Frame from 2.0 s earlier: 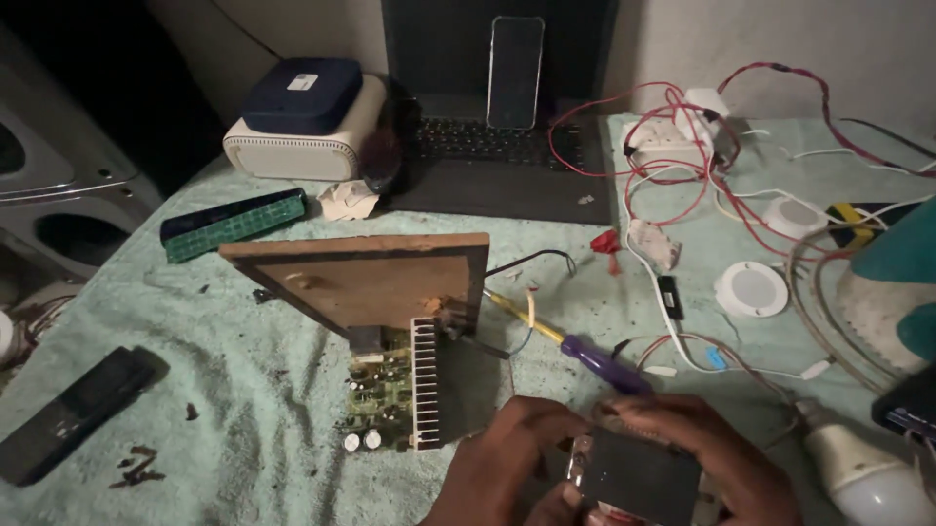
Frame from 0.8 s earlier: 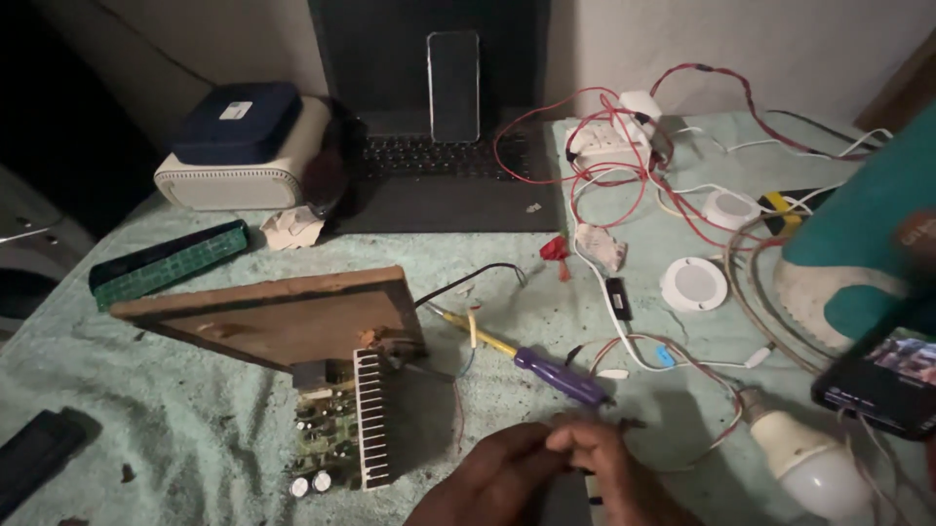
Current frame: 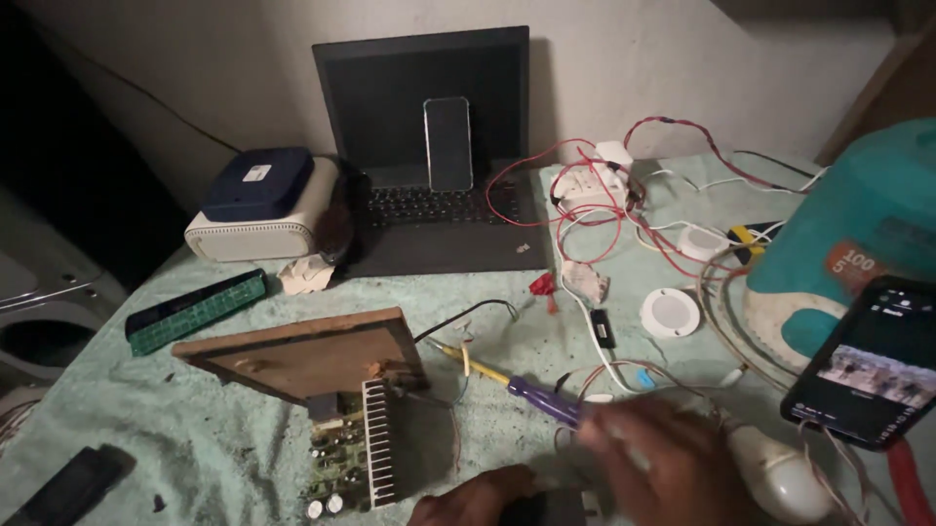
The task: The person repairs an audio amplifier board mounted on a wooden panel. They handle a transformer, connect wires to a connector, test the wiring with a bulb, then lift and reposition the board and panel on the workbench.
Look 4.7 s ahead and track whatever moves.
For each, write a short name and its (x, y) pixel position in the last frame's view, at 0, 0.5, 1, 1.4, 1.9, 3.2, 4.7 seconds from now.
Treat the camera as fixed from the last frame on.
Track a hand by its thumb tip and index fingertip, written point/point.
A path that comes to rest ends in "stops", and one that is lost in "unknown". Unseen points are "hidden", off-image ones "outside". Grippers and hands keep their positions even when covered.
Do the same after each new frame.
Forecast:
small metal transformer with yellow tape and lead wires: (553, 510) (552, 524) (552, 521) (558, 514) hidden (566, 523) (548, 476)
white connector cable with blue tag: (642, 383) (627, 387) (667, 354) (643, 359) (596, 404) (598, 423) (636, 433)
left hand: (526, 513)/(524, 482) outside/(526, 477) outside/(519, 475) (513, 520)/(515, 493) outside (544, 518)/(542, 486) (537, 441)/(532, 420)
right hand: (594, 463)/(588, 428) (667, 420)/(656, 397) (687, 358)/(684, 335) (662, 368)/(654, 356) (613, 405)/(599, 390) (611, 457)/(613, 429) (646, 404)/(644, 386)

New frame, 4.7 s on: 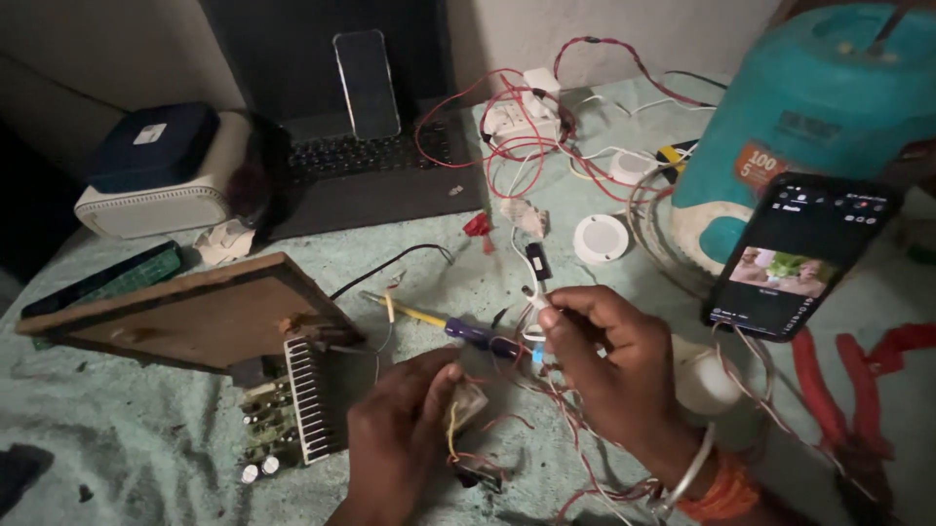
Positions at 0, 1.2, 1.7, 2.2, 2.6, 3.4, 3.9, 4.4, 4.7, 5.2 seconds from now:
small metal transformer with yellow tape and lead wires: (462, 405) hidden hidden (426, 363) stops
white connector cable with blue tag: (537, 351) (514, 329) (526, 294) (539, 313) (551, 309) (539, 301) (535, 297) (539, 289) stops
left hand: (448, 374)/(447, 355) (453, 400)/(450, 388) (472, 376)/(464, 362) (474, 353)/(460, 356) (471, 358)/(461, 364) (469, 384)/(470, 356) (478, 372)/(480, 352) (485, 373)/(483, 350) (489, 380)/(481, 357) (476, 374)/(467, 358)
right hand: (547, 323)/(547, 307) (531, 351)/(527, 331) (522, 357)/(527, 333) (524, 371)/(542, 351) (539, 370)/(555, 349) (520, 369)/(532, 351) (520, 355)/(530, 340) (519, 348)/(530, 332) (519, 353)/(530, 336) (527, 350)/(540, 329)

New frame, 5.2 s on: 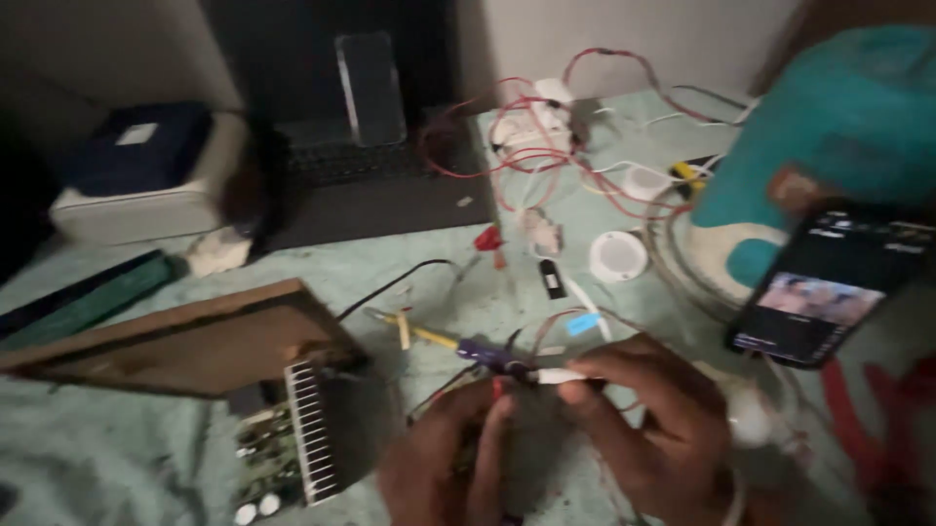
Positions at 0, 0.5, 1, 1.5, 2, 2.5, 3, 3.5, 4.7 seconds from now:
white connector cable with blue tag: (588, 321) (604, 310) (623, 299) (622, 298) (568, 338) (559, 341) (556, 340) (552, 347) (551, 337)
left hand: (505, 408)/(496, 390) (533, 476)/(528, 452) (531, 503)/(541, 474) (530, 482)/(540, 436) (494, 441)/(488, 412) (488, 455)/(490, 410) (484, 460)/(490, 414) (487, 451)/(490, 413) (491, 458)/(492, 420)
right hand: (568, 387)/(585, 364) (591, 360)/(602, 341) (608, 340)/(617, 326) (606, 338)/(615, 325) (578, 402)/(580, 381) (565, 418)/(564, 394) (565, 419)/(561, 395) (565, 423)/(560, 398) (555, 405)/(558, 389)

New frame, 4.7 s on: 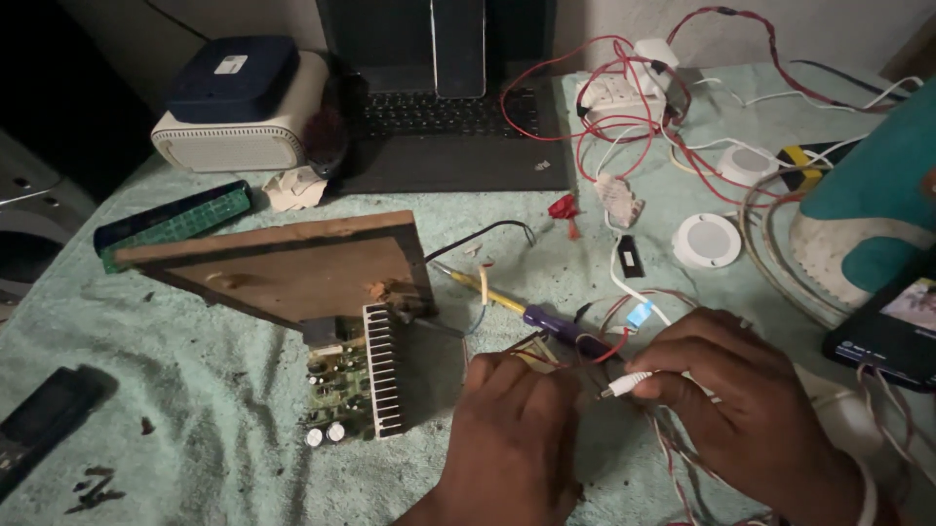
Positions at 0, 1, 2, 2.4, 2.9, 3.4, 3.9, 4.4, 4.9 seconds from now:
white connector cable with blue tag: (643, 311) (659, 314) (642, 360) (650, 352) (644, 355) (646, 356) (649, 358) (650, 356) (650, 338)
left hand: (565, 425)/(575, 387) (573, 414)/(581, 387) (569, 424)/(589, 370) (561, 410)/(574, 373) (563, 451)/(573, 428) (568, 440)/(572, 416) (560, 408)/(546, 397) (578, 411)/(565, 393) (553, 427)/(576, 376)
right hand: (640, 382)/(646, 366) (635, 391)/(653, 377) (636, 375)/(671, 406) (653, 366)/(674, 395) (657, 366)/(684, 391) (658, 367)/(681, 396) (650, 381)/(677, 396) (637, 411)/(661, 403) (633, 427)/(652, 396)

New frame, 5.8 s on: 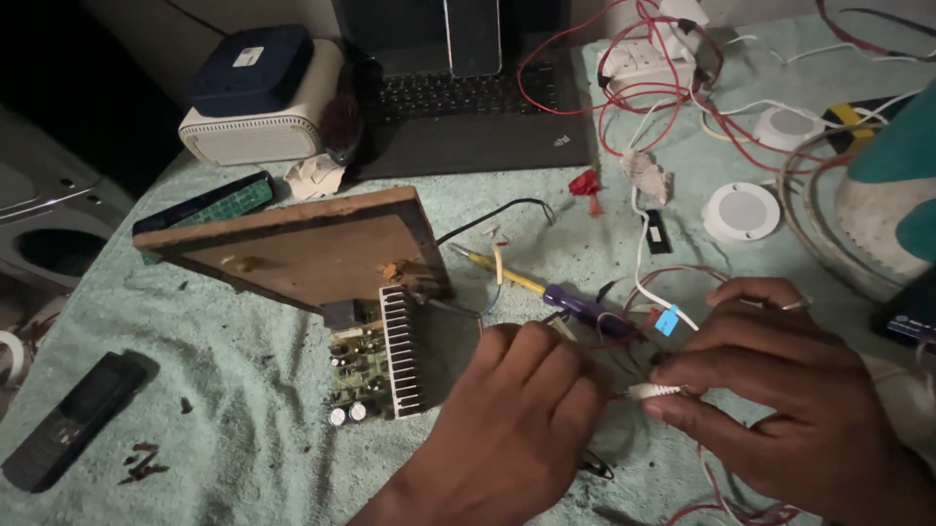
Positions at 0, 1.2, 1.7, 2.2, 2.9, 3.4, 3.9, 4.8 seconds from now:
white connector cable with blue tag: (668, 319) (665, 320) (668, 318) (674, 319) (681, 322) (684, 315) (688, 310) (683, 330)
left hand: (580, 426)/(588, 382) (584, 431)/(585, 397) (564, 423)/(573, 364) (441, 487)/(467, 455) (589, 510)/(574, 497) (553, 518)/(539, 510) (529, 489)/(517, 473) (560, 440)/(559, 417)
right hand: (655, 414)/(670, 383) (654, 413)/(668, 389) (656, 403)/(668, 377) (658, 400)/(666, 374) (659, 399)/(671, 376) (667, 394)/(679, 365) (668, 389)/(682, 361) (666, 411)/(680, 393)

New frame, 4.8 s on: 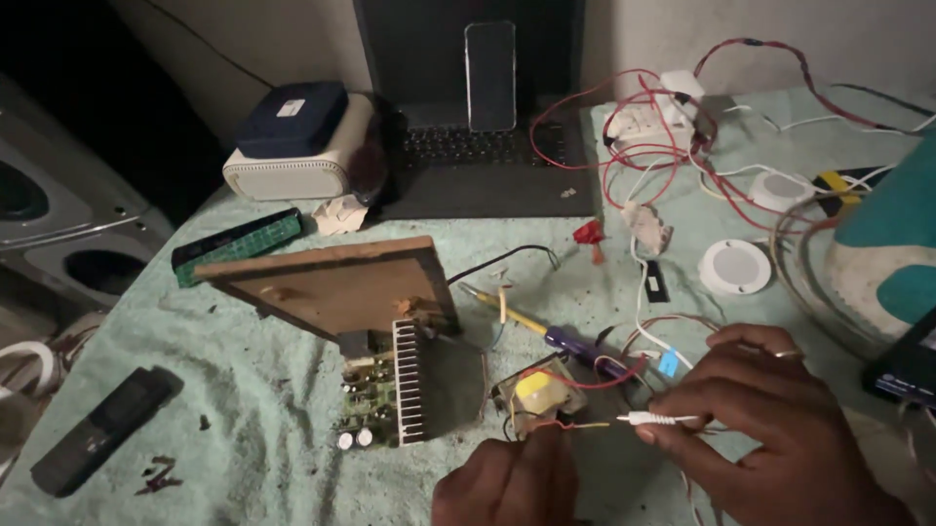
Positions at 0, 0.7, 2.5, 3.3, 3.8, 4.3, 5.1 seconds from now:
white connector cable with blue tag: (670, 361) (659, 372) (699, 340) (728, 328) (717, 341) (722, 345) (704, 357)
left hand: (555, 460)/(554, 436) (570, 458)/(557, 425) (571, 480)/(568, 465) (614, 398)/(617, 382) (603, 401)/(619, 367) (619, 429)/(639, 394) (615, 419)/(623, 396)
right hand: (653, 435)/(665, 418) (639, 440)/(653, 422) (685, 428)/(692, 409) (712, 394)/(722, 372) (704, 409)/(710, 384) (713, 412)/(713, 388) (693, 425)/(697, 405)

